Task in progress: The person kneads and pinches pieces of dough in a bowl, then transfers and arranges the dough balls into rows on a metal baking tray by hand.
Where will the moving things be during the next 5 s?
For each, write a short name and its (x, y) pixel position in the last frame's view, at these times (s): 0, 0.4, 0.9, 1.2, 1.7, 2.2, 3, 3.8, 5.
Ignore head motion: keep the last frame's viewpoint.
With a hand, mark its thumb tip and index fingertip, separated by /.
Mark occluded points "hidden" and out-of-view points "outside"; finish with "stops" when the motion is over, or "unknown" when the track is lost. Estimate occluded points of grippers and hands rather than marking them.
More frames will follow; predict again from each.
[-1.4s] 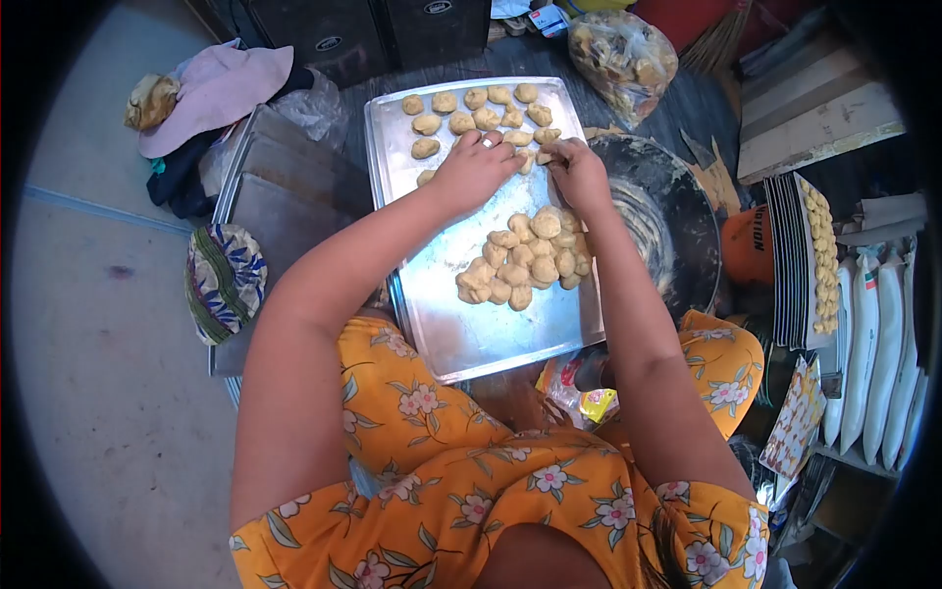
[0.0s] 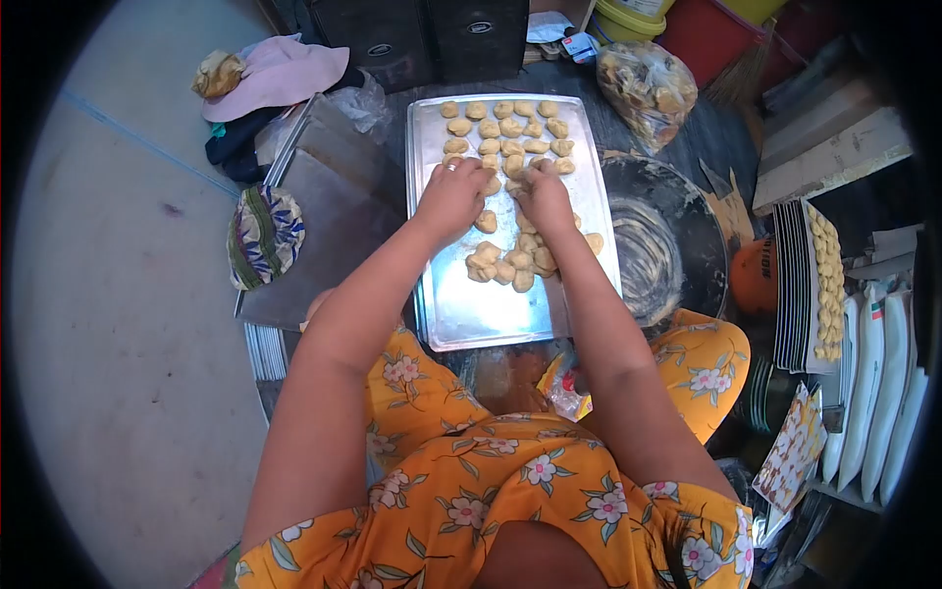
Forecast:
dough ball: hidden hidden hidden (572, 206) (570, 184) stops
dough ball: hidden (532, 218) (542, 186) (550, 193) (542, 189) stops
dough ball: (486, 221) (486, 221) (486, 221) (487, 223) (489, 226) hidden hidden (454, 210) (468, 213)
left hand: (480, 192)/(488, 176) (505, 195)/(515, 178) (522, 190)/(523, 178) (540, 203)/(545, 192) (480, 235)/(483, 223) (470, 211)/(475, 190) (489, 205)/(494, 196) (539, 226)/(541, 213) (469, 238)/(463, 224)
right hand: (515, 194)/(518, 176) (538, 212)/(540, 202) (544, 192)/(551, 170) (572, 205)/(577, 195) (553, 254)/(555, 234) (503, 233)/(510, 209) (545, 219)/(550, 202) (574, 220)/(575, 214) (521, 250)/(524, 236)

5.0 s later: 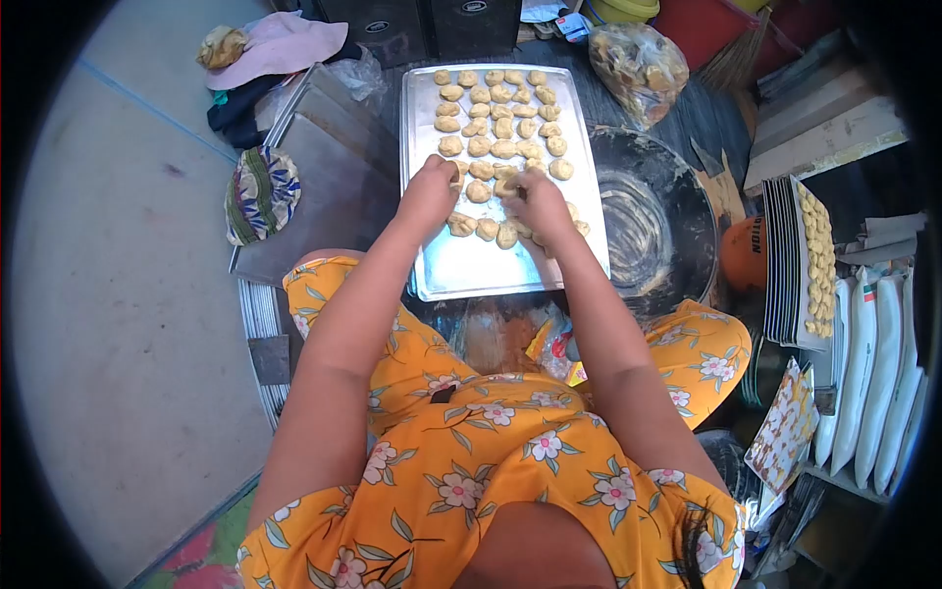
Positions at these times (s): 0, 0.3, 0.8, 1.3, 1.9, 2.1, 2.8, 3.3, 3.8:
dough ball: hidden hidden (561, 238) (562, 233) (565, 194) stops
dough ball: (551, 248) (551, 248) (551, 248) (551, 248) (551, 248) (551, 248) (537, 234) (526, 224) (557, 220)
dough ball: (506, 236) (506, 236) (506, 236) (506, 236) (506, 236) (506, 236) (486, 215) (487, 217) hidden
left hand: (457, 192)/(452, 179) (476, 201)/(480, 185) (500, 205)/(504, 190) (516, 200)/(521, 190) (534, 201)/(539, 190) (536, 198)/(535, 184) (454, 221)/(459, 197) (483, 227)/(488, 202) (515, 220)/(519, 205)
right hand: (507, 203)/(510, 190) (513, 196)/(513, 184) (551, 216)/(547, 196) (558, 233)/(553, 213) (568, 206)/(571, 187) (572, 198)/(579, 183) (489, 230)/(492, 208) (513, 234)/(521, 212) (555, 220)/(555, 207)

